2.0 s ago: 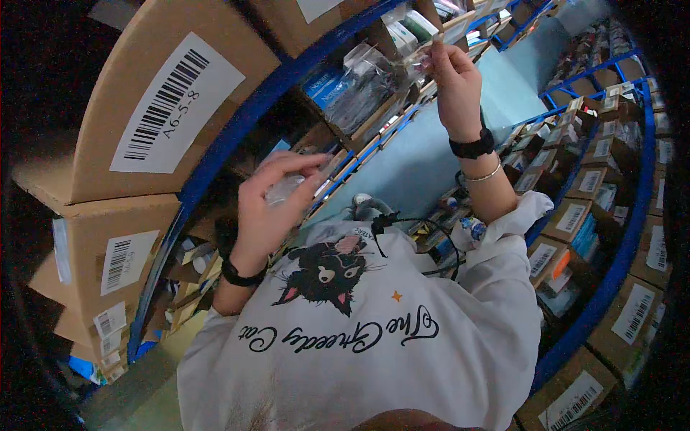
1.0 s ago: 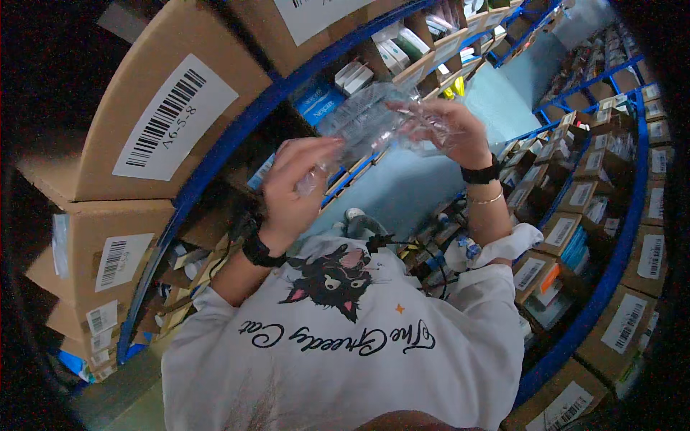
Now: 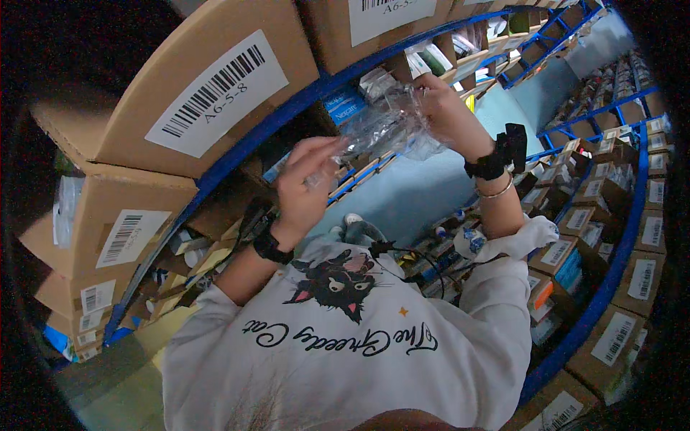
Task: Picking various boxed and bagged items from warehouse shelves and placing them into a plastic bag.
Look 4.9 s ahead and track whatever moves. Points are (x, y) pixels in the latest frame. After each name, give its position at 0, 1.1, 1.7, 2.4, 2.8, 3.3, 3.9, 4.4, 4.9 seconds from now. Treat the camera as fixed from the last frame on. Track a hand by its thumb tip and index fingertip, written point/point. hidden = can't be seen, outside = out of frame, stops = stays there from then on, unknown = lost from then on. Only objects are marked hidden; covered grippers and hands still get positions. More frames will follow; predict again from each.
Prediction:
clear plastic bag: (386, 127) (373, 121) (366, 114) (389, 113) (393, 110) (365, 110) (373, 99) (381, 107) (361, 112)
crumpled clear plastic wrap: (315, 178) (319, 169) (323, 164) (342, 151) (343, 149) (307, 168) (339, 156) hidden hidden
bunch of flat sealed packets: (375, 131) (371, 123) (369, 120) (369, 120) (376, 117) (363, 115) (365, 108) (365, 115) (371, 106)
left hand: (334, 162)/(341, 146) (331, 145)/(332, 139) (329, 136)/(331, 133) (370, 140)/(357, 117) (373, 136)/(361, 117) (323, 146)/(319, 142) (349, 138)/(341, 126) (382, 154)/(394, 141) (344, 137)/(338, 124)
right hand: (410, 118)/(401, 106) (385, 130)/(378, 100) (384, 127)/(373, 101) (389, 119)/(372, 102) (391, 117)/(372, 102) (392, 111)/(368, 92) (386, 119)/(362, 87) (381, 124)/(362, 108) (389, 112)/(371, 101)

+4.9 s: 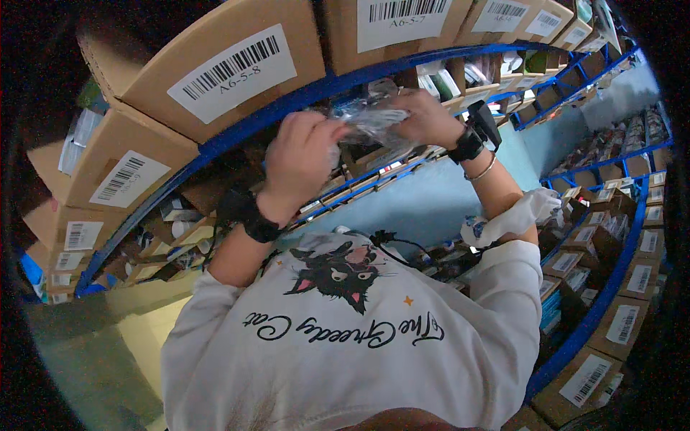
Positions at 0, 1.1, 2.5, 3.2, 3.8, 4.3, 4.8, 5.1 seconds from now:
clear plastic bag: (367, 121) (341, 226) (374, 185) (377, 197) (382, 189) (408, 209) (449, 183) (500, 154)
crumpled clear plastic wrap: hidden hidden hidden hidden (336, 197) (319, 188) (376, 176) (446, 157)
bunch of flat sealed packets: (377, 119) (378, 113) (371, 133) stops
left hand: (345, 139)/(341, 126) (299, 234)/(307, 224) (345, 188)/(352, 166) (348, 202)/(364, 180) (348, 199)/(351, 187) (342, 186)/(349, 173) (394, 178)/(400, 164) (463, 169)/(468, 144)
right hand: (393, 127)/(378, 113) (392, 120)/(377, 101) (383, 135)/(368, 122) (381, 137)/(371, 127) (384, 137)/(384, 133) (427, 197)/(405, 159) (490, 176)/(472, 147) (524, 137)/(523, 134)

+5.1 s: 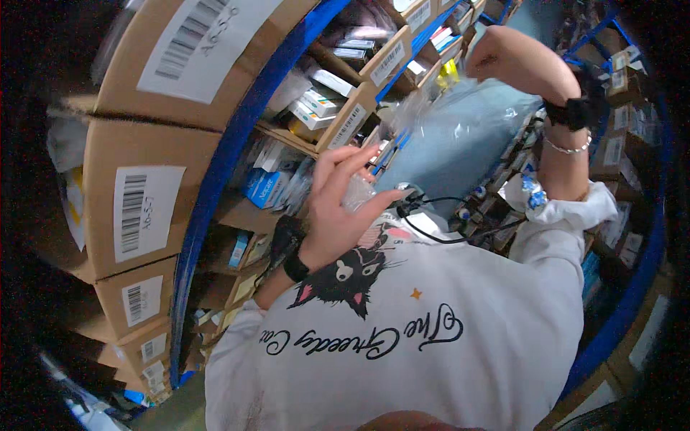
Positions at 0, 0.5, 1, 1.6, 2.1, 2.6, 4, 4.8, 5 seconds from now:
clear plastic bag: (442, 129) (422, 133) (404, 113) (412, 130) (445, 121) (408, 138) (408, 180) (426, 181) (423, 182)
crumpled clear plastic wrap: (358, 192) (400, 119) hidden hidden hidden hidden hidden hidden hidden
open cardboard bin of medicine boxes: (323, 108) (323, 108) (323, 108) (323, 108) (323, 108) (323, 108) (335, 116) (347, 117) (348, 118)
shrink-wrapped pack of white and green boxes: (285, 93) (285, 93) (285, 93) (285, 93) (285, 93) (285, 93) (285, 93) (285, 93) (318, 103)
left hand: (392, 188)/(380, 158) (422, 131)/(401, 98) (412, 134)/(410, 121) (425, 134)/(430, 135) (438, 161)/(436, 139) (428, 169)/(434, 159) (377, 199)/(376, 193) (392, 202)/(389, 198) (392, 202)/(389, 199)
right hand: (475, 76)/(473, 71) (420, 126)/(419, 125) (416, 141)/(415, 135) (422, 135)/(406, 128) (447, 87)/(441, 91) (426, 147)/(425, 137) (377, 134)/(374, 125) (376, 122)/(378, 87) (360, 117)/(351, 88)

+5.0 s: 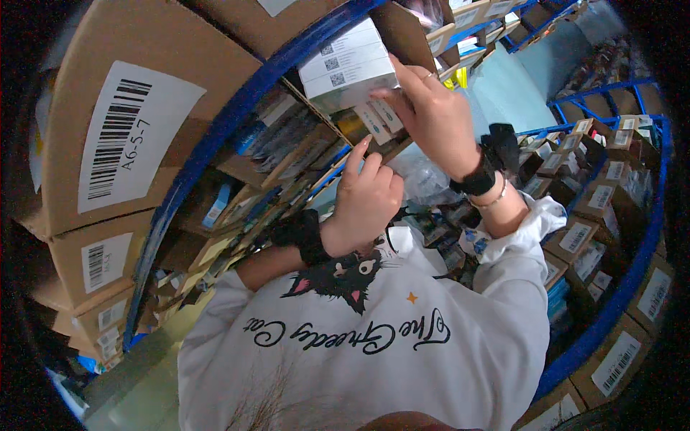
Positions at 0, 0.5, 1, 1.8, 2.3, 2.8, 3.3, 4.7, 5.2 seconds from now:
clear plastic bag: (426, 178) (434, 179) (442, 195) (440, 151) (423, 158) (443, 152) (432, 151) (423, 148) (430, 152)
shrink-wrapped pack of white and green boxes: (348, 70) (424, 99) (509, 106) (461, 198) (442, 206) (436, 203) (431, 209) (434, 203) (439, 204)
white and green medicine box: hidden hidden hidden (490, 198) (454, 198) (445, 191) (444, 198) (444, 187) (483, 160)
left hand: (390, 191)/(386, 187) (389, 188)/(386, 182) (399, 209)/(417, 192) (421, 222)/(422, 171) (424, 251)/(422, 180) (418, 242)/(413, 176) (415, 244)/(409, 179) (421, 235)/(414, 185) (424, 230)/(419, 178)
right hand: (386, 97)/(387, 65) (496, 83)/(488, 61) (564, 91)/(557, 79) (477, 163)/(479, 163) (433, 166)/(439, 165) (489, 138)/(482, 135) (455, 232)/(437, 167) (458, 217)/(442, 157) (492, 195)/(464, 114)

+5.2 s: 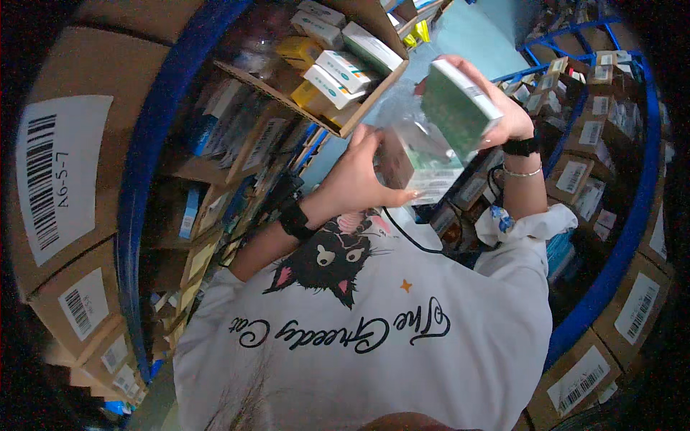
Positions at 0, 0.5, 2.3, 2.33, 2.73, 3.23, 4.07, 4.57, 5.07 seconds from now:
white and green medicine box: (460, 108) (383, 40) (281, 42) (280, 42) (270, 46) (275, 73) (280, 70) stops
small yellow box: (299, 52) (299, 52) hidden hidden hidden hidden hidden (269, 21) hidden
left hand: (409, 194)/(394, 139) (406, 206)/(382, 142) stops
right hand: (478, 144)/(431, 62) (427, 34)/outside (302, 25)/(282, 16) (302, 26)/(282, 17) (292, 39)/(277, 10) (265, 54)/(260, 49) (295, 52)/(290, 50) (283, 8)/(295, 7) (292, 25)/(282, 14)

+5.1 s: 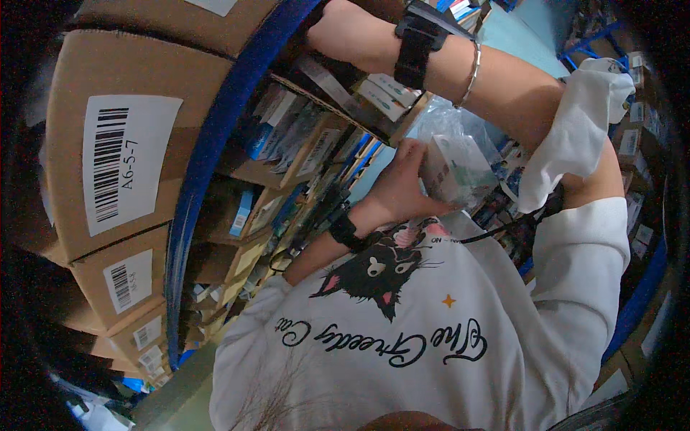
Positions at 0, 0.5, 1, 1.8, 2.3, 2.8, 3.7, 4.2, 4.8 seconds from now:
clear plastic bag: (453, 121) (451, 127) (458, 128) (452, 120) (450, 117) (450, 126) (444, 122) (426, 138) (430, 135)
white and green medicine box: (329, 84) (308, 72) (343, 92) hidden hidden hidden (325, 80) stops
right hand: (335, 42)/(323, 31) (298, 80)/(324, 75) (290, 70)/(306, 66) (319, 74)/(314, 71) (330, 60)/(300, 54) (325, 83)/(315, 79) (367, 103)/(351, 95) (390, 115)/(387, 114) (362, 98)/(339, 90)

